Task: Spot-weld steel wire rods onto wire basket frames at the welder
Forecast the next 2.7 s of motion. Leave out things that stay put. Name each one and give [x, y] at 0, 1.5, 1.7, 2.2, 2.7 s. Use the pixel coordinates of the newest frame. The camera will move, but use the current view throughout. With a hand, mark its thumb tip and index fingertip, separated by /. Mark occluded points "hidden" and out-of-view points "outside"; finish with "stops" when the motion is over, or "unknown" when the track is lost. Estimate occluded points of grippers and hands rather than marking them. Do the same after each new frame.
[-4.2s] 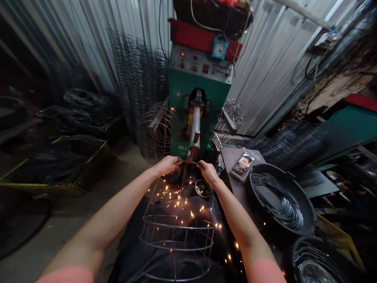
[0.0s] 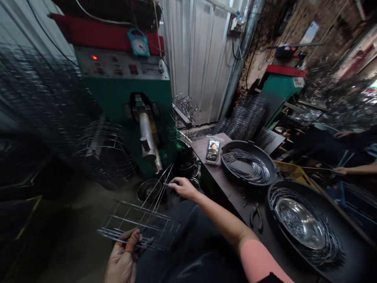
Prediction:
wire basket frame: [141, 220] [144, 214] [143, 214] [142, 211] [138, 207]
short steel wire rod: [170, 185] [164, 177] [163, 177] [160, 172] hidden
left hand: [140, 234]/[135, 233] [139, 224]/[139, 224] [138, 221]/[138, 222] [134, 212]/[134, 214] [136, 211]/[134, 213]
right hand: [168, 185]/[169, 188] [164, 177]/[167, 183] [163, 176]/[166, 181] [159, 171]/[162, 175] [165, 207]/[166, 207]

